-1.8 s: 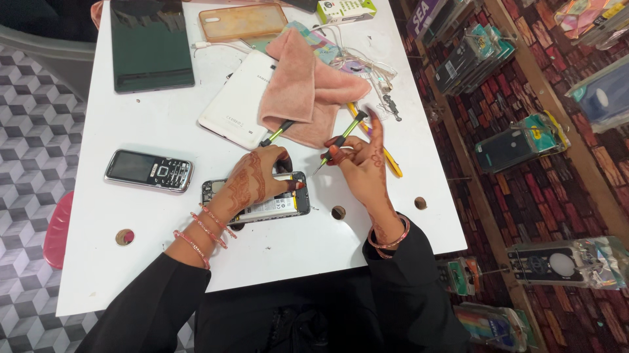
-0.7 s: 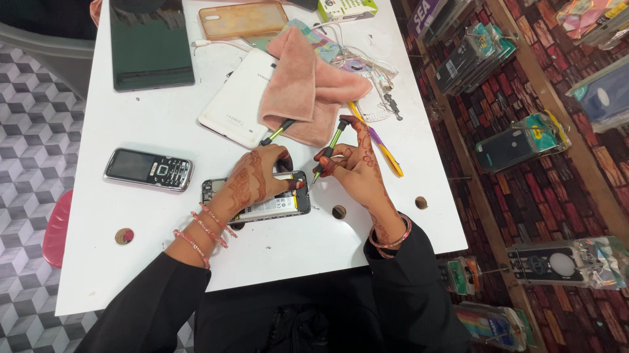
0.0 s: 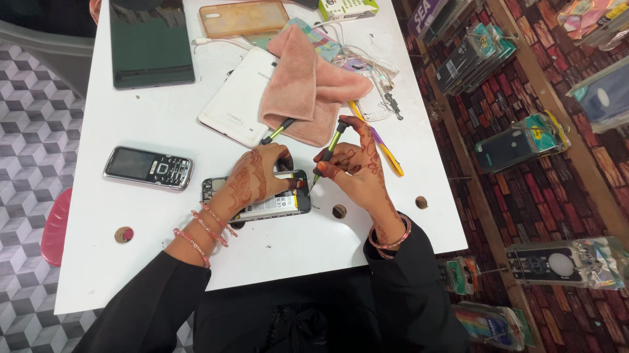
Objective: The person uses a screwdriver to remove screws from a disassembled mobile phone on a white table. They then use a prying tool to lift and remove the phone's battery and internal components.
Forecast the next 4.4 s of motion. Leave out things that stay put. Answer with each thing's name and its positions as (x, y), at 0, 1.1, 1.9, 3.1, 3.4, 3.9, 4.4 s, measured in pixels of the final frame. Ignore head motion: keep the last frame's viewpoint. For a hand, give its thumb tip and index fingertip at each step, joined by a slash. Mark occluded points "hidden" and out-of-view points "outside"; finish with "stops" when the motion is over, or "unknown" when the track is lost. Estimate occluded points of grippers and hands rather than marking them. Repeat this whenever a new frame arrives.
green and black screwdriver: (328, 153) (325, 155) (324, 157) (314, 183) (314, 182) (316, 181) (321, 180)
left hand: (300, 187)/(285, 168) (301, 187)/(285, 168) (301, 189)/(284, 170) (301, 196)/(284, 169) (298, 196)/(283, 171) (299, 197)/(284, 170) (298, 201)/(285, 170)
right hand: (320, 165)/(343, 118) (316, 169)/(326, 138) (316, 172)/(333, 129) (317, 188)/(325, 161) (316, 188)/(330, 168) (316, 184)/(329, 162) (318, 183)/(332, 166)

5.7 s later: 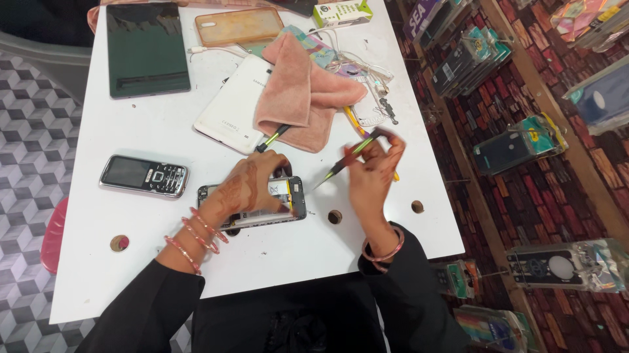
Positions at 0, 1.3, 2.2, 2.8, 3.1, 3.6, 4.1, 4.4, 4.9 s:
green and black screwdriver: (347, 159) (317, 156) (317, 157) (315, 168) (315, 169) (319, 170) (337, 147) (337, 149) (331, 159)
opened smartphone with exposed battery: (253, 205) (262, 206) stops
left hand: (289, 215)/(285, 175) (294, 232)/(299, 175) (294, 234)/(300, 178) (306, 193)/(291, 172) (307, 193)/(291, 174) (307, 194)/(291, 173) (306, 193)/(291, 177) (307, 192)/(292, 180) (305, 195)/(286, 182)
right hand: (341, 151)/(375, 135) (328, 163)/(317, 153) (328, 170)/(323, 157) (316, 175)/(310, 165) (314, 176)/(312, 169) (315, 179)/(311, 169) (324, 148)/(321, 144) (335, 143)/(341, 125) (335, 152)/(340, 145)

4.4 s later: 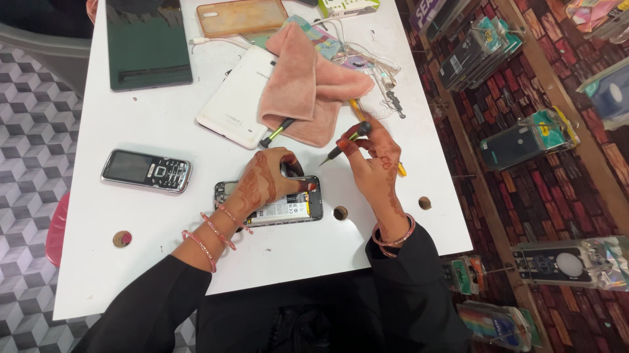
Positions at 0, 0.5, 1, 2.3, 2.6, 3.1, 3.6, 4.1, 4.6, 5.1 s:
green and black screwdriver: (343, 146) (337, 156) (334, 158) (320, 155) (320, 155) (317, 159) (319, 158) (322, 162) (318, 162) (321, 156)
left hand: (311, 190)/(296, 177) (309, 193)/(290, 179) (310, 192)/(290, 177) (319, 176)/(314, 161) (319, 181)/(311, 168) (316, 191)/(303, 175) (320, 190)/(309, 168) (319, 191)/(307, 178) (321, 196)/(304, 175) (320, 215)/(310, 167)
right hand: (341, 140)/(347, 121) (341, 148)/(346, 142) (340, 150)/(351, 139) (318, 165)/(328, 140) (319, 165)/(328, 140) (318, 171)/(318, 148) (321, 165)/(326, 143) (318, 168)/(325, 143) (322, 170)/(323, 146) (320, 163)/(333, 142)

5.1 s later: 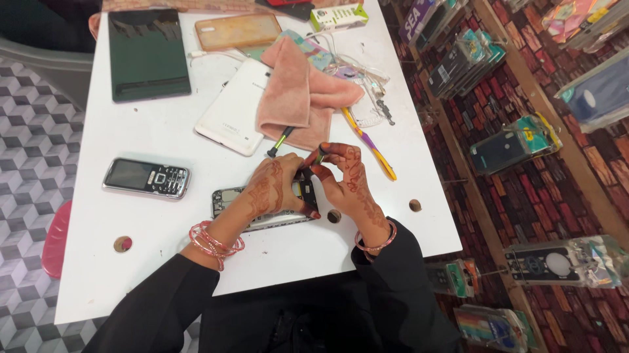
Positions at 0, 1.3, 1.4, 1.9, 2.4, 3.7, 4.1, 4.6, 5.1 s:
green and black screwdriver: (314, 163) (322, 160) (318, 159) (317, 163) (339, 152) (327, 165) (327, 164) (337, 153) (348, 148)
opened smartphone with exposed battery: (265, 208) (263, 210) (262, 208) (263, 208) (262, 210) (265, 209) (265, 208) (278, 197) (303, 195)
left hand: (315, 220)/(305, 174) (313, 189)/(299, 180) (312, 185)/(301, 178) (303, 212)/(300, 177) (305, 213)/(300, 176) (299, 232)/(309, 178) (297, 231)/(307, 176) (295, 220)/(305, 170) (292, 216)/(313, 185)
right hand: (313, 170)/(326, 149) (314, 168)/(333, 144) (319, 165)/(334, 144) (321, 167)/(328, 146) (322, 155)/(355, 140) (314, 169)/(335, 147) (317, 166)/(334, 147) (328, 154)/(362, 134) (338, 150)/(367, 138)

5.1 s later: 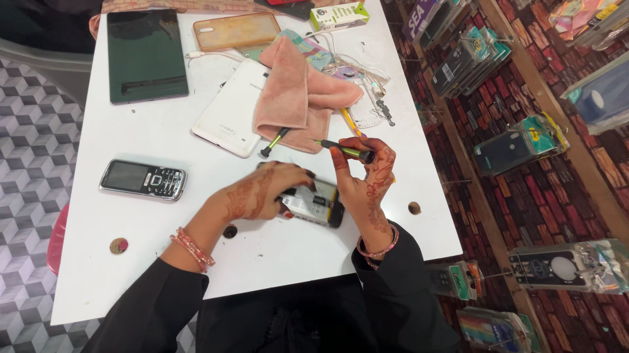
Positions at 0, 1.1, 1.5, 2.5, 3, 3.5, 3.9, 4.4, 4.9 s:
green and black screwdriver: (344, 149) (345, 152) (325, 160) (339, 157) (352, 155) (335, 156) (337, 156) (348, 156) (344, 158)
opened smartphone with exposed battery: (300, 195) (307, 196) (309, 197) (310, 194) (310, 194) (282, 208) (280, 207) (278, 190) (264, 181)
left hand: (288, 217)/(310, 185) (280, 165)/(272, 164) (279, 167)/(276, 163) (313, 204)/(289, 150) (317, 208)/(291, 150) (318, 227)/(305, 147) (305, 215)/(276, 154) (295, 213)/(279, 150) (283, 205)/(282, 148)
right hand: (335, 150)/(364, 139) (348, 136)/(370, 121) (312, 169)/(330, 150) (338, 153)/(361, 135) (352, 148)/(375, 132) (331, 149)/(353, 140) (334, 148)/(356, 138) (345, 147)/(365, 137) (341, 148)/(359, 139)

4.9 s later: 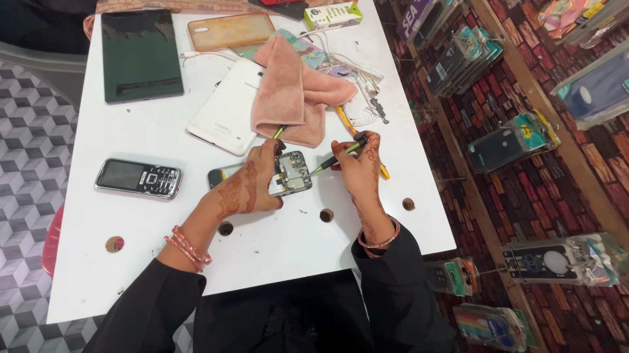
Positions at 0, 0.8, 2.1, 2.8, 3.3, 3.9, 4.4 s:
green and black screwdriver: (339, 156) (334, 157) (332, 151) (329, 159) (332, 151) (329, 153) (312, 157)
right hand: (337, 146)/(354, 137) (338, 144)/(348, 141) (321, 146)/(347, 131) (307, 159)/(314, 155) (315, 155)/(326, 153) (319, 150)/(321, 152) (309, 162)/(306, 152)

